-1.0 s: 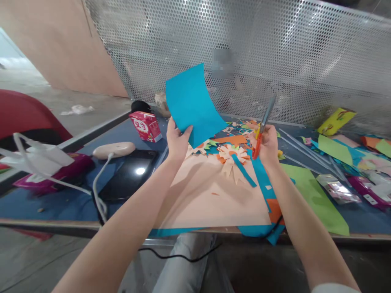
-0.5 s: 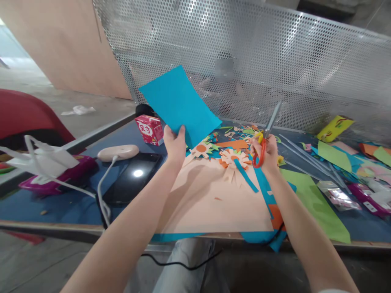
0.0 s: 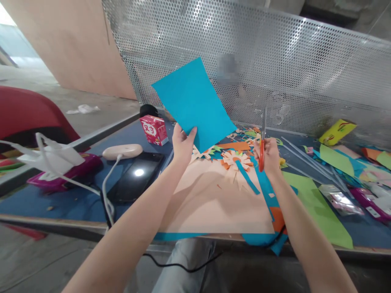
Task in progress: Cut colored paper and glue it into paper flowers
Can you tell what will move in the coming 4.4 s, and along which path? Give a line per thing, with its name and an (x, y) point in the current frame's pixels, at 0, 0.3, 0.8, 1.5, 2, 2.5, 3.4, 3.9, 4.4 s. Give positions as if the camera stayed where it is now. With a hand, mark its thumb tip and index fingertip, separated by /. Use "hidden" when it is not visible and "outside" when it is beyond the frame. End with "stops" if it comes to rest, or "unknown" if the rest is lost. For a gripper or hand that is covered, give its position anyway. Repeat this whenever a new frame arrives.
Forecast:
blue paper sheet: (194, 104) (194, 103) (215, 119) (224, 131) (220, 128) (218, 130) (215, 124) (214, 121) (212, 120)
orange-handled scissors: (263, 140) (261, 143) (255, 143) (257, 144) (258, 143) (259, 144) (255, 145) (259, 144) (264, 143)
left hand: (198, 128)/(189, 119) (198, 128)/(190, 120) (210, 136)/(204, 128) (216, 140)/(214, 137) (213, 138)/(207, 129) (216, 141)/(212, 133) (213, 139)/(209, 129) (212, 137)/(210, 131) (212, 135)/(210, 125)

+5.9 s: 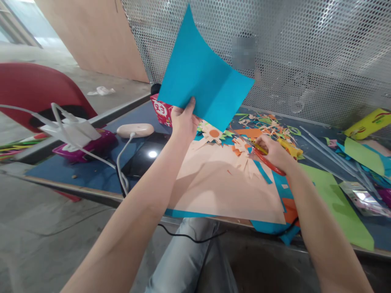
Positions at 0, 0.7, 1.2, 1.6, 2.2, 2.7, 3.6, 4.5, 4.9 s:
blue paper sheet: (202, 77) (202, 79) (213, 83) (211, 82) (211, 82) (210, 83) (210, 85) (212, 87) (213, 87)
left hand: (196, 94)/(192, 89) (201, 98)/(197, 92) (211, 103)/(209, 102) (210, 102)/(207, 101) (210, 102)/(207, 98) (210, 101)/(207, 97) (209, 103)/(208, 98) (211, 103)/(208, 97) (212, 104)/(210, 100)

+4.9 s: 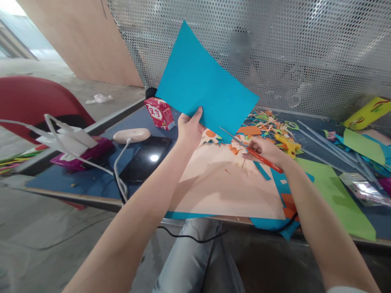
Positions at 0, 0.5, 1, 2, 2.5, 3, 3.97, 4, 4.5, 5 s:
blue paper sheet: (204, 87) (207, 90) (207, 89) (210, 89) (211, 89) (212, 89) (219, 95) stops
left hand: (204, 104)/(202, 100) (206, 108)/(203, 108) (207, 109)/(205, 106) (213, 112)/(208, 101) (215, 113)/(208, 99) (217, 114)/(210, 101) (208, 108)/(207, 101) stops

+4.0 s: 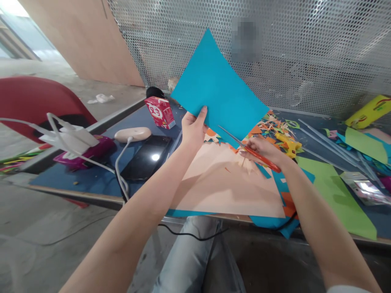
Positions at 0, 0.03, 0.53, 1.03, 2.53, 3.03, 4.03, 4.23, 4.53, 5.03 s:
blue paper sheet: (218, 94) (218, 94) (220, 95) (219, 95) (223, 98) stops
left hand: (208, 106)/(207, 99) (207, 106)/(207, 99) (208, 108)/(207, 98) (207, 108)/(205, 98) (211, 110)/(210, 102) (213, 111)/(212, 106) (212, 112)/(213, 106) (213, 112)/(213, 107) (216, 114)/(216, 110) (216, 113)/(215, 112)

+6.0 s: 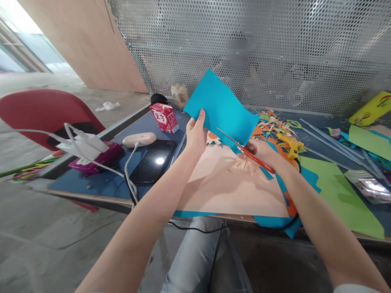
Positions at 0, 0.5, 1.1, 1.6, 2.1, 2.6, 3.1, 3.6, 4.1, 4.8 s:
blue paper sheet: (221, 111) (222, 111) (222, 113) (221, 114) (223, 113) (225, 114) (227, 114) (228, 114) (223, 118) (224, 120)
left hand: (205, 109)/(208, 105) (208, 109)/(212, 108) (208, 110)/(210, 111) (208, 110)/(211, 111) (210, 111)/(212, 113) (213, 112)/(213, 116) (214, 112)/(214, 117) (215, 114)/(215, 117) (207, 110)/(208, 117) (211, 112)/(212, 118)

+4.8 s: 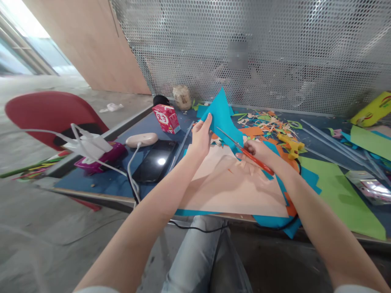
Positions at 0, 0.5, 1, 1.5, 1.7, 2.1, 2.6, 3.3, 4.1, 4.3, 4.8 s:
blue paper sheet: (224, 120) (225, 120) (226, 121) (225, 124) (227, 123) (228, 124) (229, 124) (229, 128) (229, 133) (229, 134) (227, 135)
left hand: (212, 113)/(212, 119) (215, 113)/(215, 121) (216, 115)/(215, 125) (215, 115)/(216, 121) (214, 116)/(215, 121) (216, 116)/(218, 117) (216, 116)/(218, 126) (219, 116)/(215, 124) (224, 122)/(221, 130) (223, 121)/(220, 129) (225, 124)/(222, 131)

